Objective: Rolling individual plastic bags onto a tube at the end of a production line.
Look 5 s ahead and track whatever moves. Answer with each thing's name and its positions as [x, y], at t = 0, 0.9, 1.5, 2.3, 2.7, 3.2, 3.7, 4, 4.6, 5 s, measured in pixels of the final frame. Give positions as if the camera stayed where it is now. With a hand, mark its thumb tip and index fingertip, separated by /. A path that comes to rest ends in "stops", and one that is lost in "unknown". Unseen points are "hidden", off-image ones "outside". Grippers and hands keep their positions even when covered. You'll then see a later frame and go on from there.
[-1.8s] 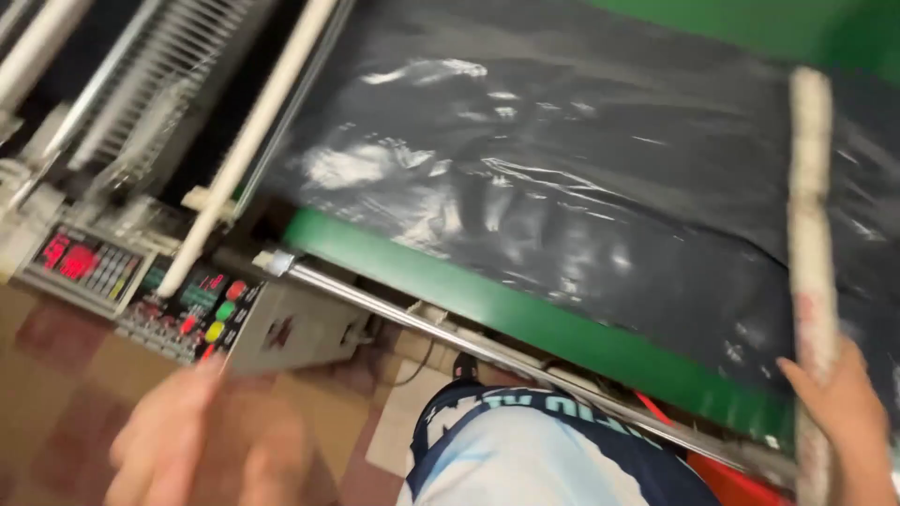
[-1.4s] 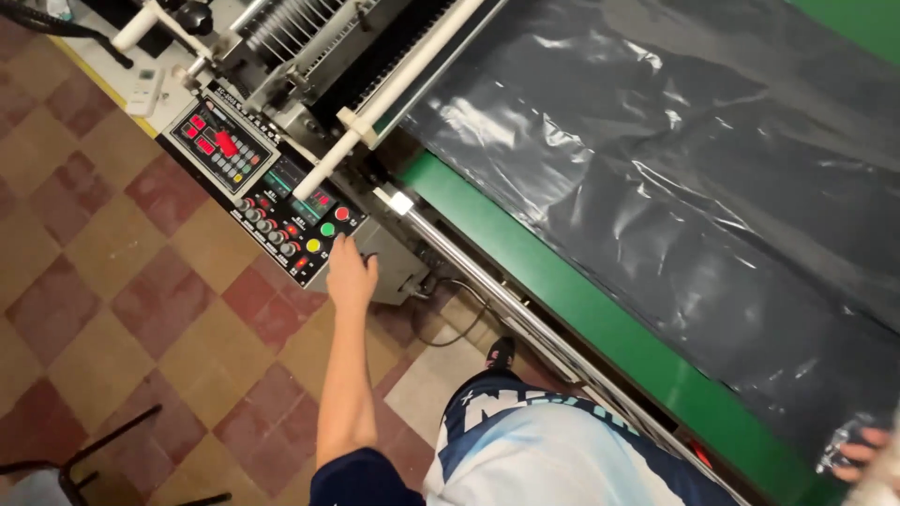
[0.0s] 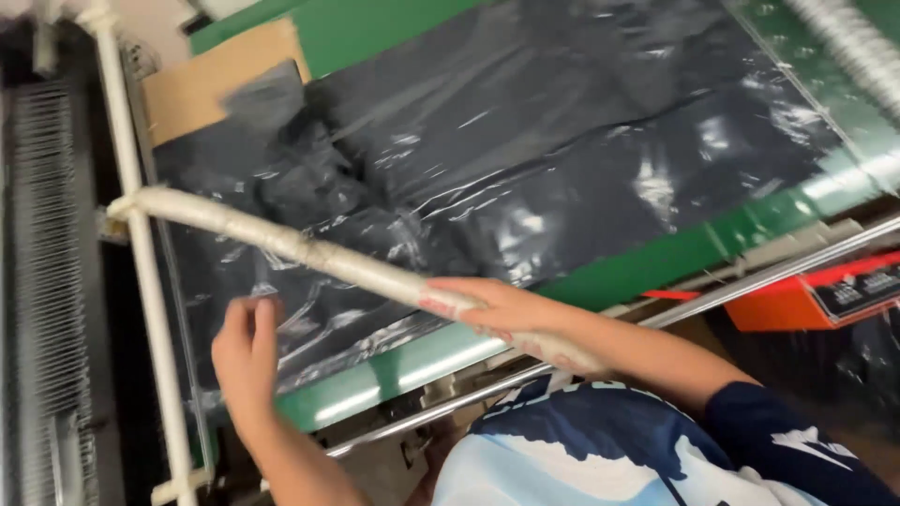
long white wrapped tube with red writing: [377, 278] [627, 188] [694, 141] [362, 328] [375, 317] [393, 307] [395, 301] [381, 308] [302, 338] [534, 298]
left hand: [277, 309]/[281, 318] [463, 232]/[433, 202] [443, 219]/[413, 188] [279, 291]/[266, 292] [276, 287]/[266, 289] [294, 279]/[294, 278] [320, 278]/[321, 278] [314, 280]/[315, 279] [231, 315]/[220, 313] [312, 277]/[286, 267]
right hand: [463, 315]/[433, 283] [636, 217]/[631, 190] [688, 151]/[707, 129] [480, 366]/[450, 332] [478, 352]/[449, 324] [487, 344]/[458, 310] [483, 336]/[459, 309] [467, 344]/[445, 313] [410, 359]/[385, 334] [481, 266]/[468, 236]

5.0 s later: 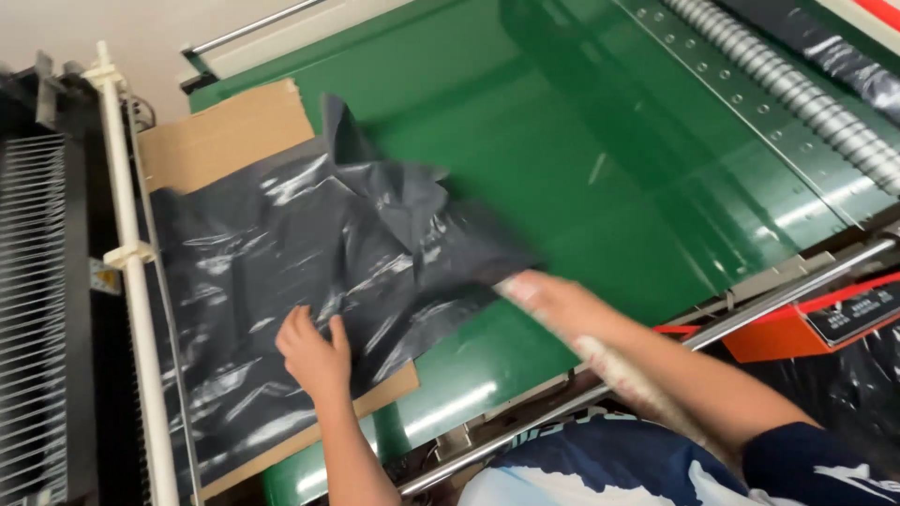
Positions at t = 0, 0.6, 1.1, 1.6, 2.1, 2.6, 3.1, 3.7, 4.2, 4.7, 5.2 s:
long white wrapped tube with red writing: [570, 330] [695, 222] [700, 201] [474, 290] [351, 384] [578, 240] [676, 170] [365, 380] [568, 250] [692, 185] [476, 272]
left hand: [331, 320]/[305, 311] [434, 349]/[418, 310] [435, 339]/[420, 309] [322, 316]/[306, 299] [209, 372]/[220, 360] [316, 316]/[289, 315] [387, 318]/[353, 303] [219, 373]/[222, 362] [302, 320]/[282, 316] [376, 309]/[345, 298] [285, 324]/[265, 317]
right hand: [514, 300]/[497, 271] [705, 213]/[704, 194] [702, 191]/[706, 183] [542, 314]/[520, 278] [464, 395]/[425, 375] [591, 254]/[584, 233] [688, 179]/[694, 153] [468, 387]/[431, 366] [571, 266]/[564, 256] [704, 189]/[704, 164] [536, 283]/[511, 252]

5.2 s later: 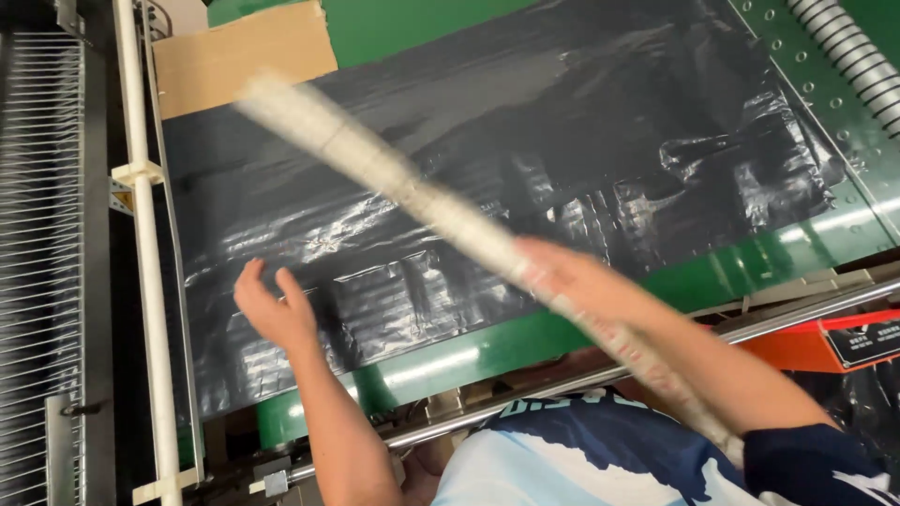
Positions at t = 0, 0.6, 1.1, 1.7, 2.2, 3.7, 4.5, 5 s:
long white wrapped tube with red writing: [485, 246] [496, 265] [726, 184] [436, 280] [448, 288] [364, 333] [640, 234] [694, 182]
left hand: [284, 270]/[265, 260] [305, 270]/[281, 262] [374, 272]/[350, 252] [289, 273]/[263, 264] [283, 277]/[261, 271] [251, 289]/[227, 275] [391, 221]/[361, 205] [365, 227]/[333, 202]
right hand: [546, 267]/[525, 230] [520, 299]/[502, 266] [724, 182]/[737, 158] [513, 319]/[486, 286] [514, 326]/[486, 296] [461, 365]/[424, 339] [683, 275]/[681, 240] [697, 213]/[700, 172]

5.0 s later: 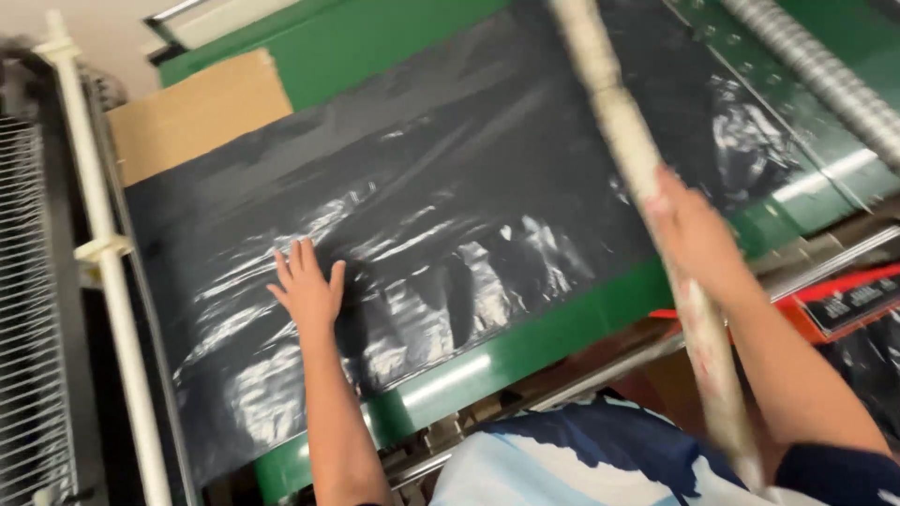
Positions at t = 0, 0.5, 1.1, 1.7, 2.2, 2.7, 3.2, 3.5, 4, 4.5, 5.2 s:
long white wrapped tube with red writing: [647, 180] [385, 346] [714, 193] [442, 292] [358, 379] [718, 206] [657, 208] [441, 290] [564, 315] [629, 217] [617, 196]
left hand: [340, 268]/[305, 248] [200, 323]/[191, 309] [357, 278]/[327, 264] [261, 321]/[241, 309] [259, 327]/[233, 324] [369, 299]/[338, 279] [390, 302]/[364, 280] [277, 300]/[256, 286] [271, 280]/[246, 274] [377, 250]/[341, 235] [318, 263]/[277, 235]
right hand: [655, 210]/[652, 169] [467, 367]/[437, 344] [717, 210]/[721, 175] [506, 325]/[491, 292] [460, 393]/[425, 373] [730, 233]/[737, 200] [662, 227]/[668, 197] [495, 319]/[480, 279] [531, 296]/[523, 269] [641, 249]/[646, 220] [641, 218]/[634, 184]

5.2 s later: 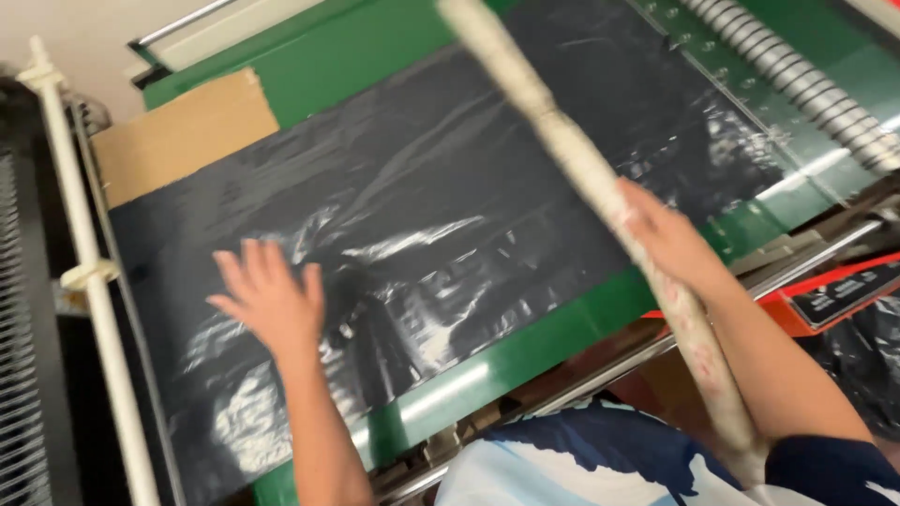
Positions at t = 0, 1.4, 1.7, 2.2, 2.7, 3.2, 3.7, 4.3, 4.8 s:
long white wrapped tube with red writing: [605, 194] [587, 206] [368, 349] [346, 381] [450, 308] [468, 276] [421, 292] [348, 341] [698, 198]
left hand: [309, 272]/[266, 245] [328, 287]/[287, 270] [209, 354]/[177, 349] [248, 343]/[232, 338] [309, 319]/[304, 311] [314, 319]/[315, 316] [266, 339]/[257, 334] [235, 344]/[233, 342] [368, 311]/[340, 289]
right hand: [629, 215]/[621, 182] [611, 241]/[602, 203] [465, 366]/[430, 337] [450, 400]/[413, 375] [509, 347]/[481, 308] [535, 317]/[510, 282] [494, 315]/[463, 289] [412, 357]/[383, 334] [696, 202]/[701, 180]

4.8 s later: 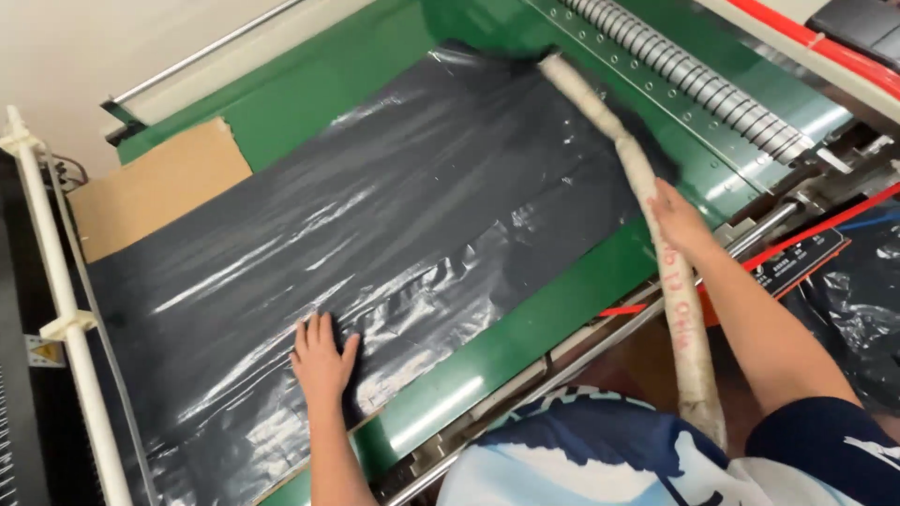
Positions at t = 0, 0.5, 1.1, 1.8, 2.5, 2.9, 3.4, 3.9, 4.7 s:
long white wrapped tube with red writing: [650, 197] [593, 213] [333, 378] [313, 423] [660, 182] [610, 212] [367, 323] [538, 229] [625, 182]
left hand: [353, 336]/[325, 318] [382, 341]/[363, 323] [173, 417]/[158, 407] [147, 441]/[156, 428] [356, 339]/[322, 318] [453, 361]/[436, 318] [192, 398]/[185, 391] [272, 355]/[246, 351] [354, 334]/[324, 317]
right hand: [648, 200]/[651, 180] [611, 227]/[606, 206] [432, 368]/[395, 354] [399, 410]/[356, 405] [653, 191]/[654, 164] [628, 243]/[613, 209] [435, 329]/[409, 305] [561, 247]/[554, 229] [625, 186]/[623, 169]

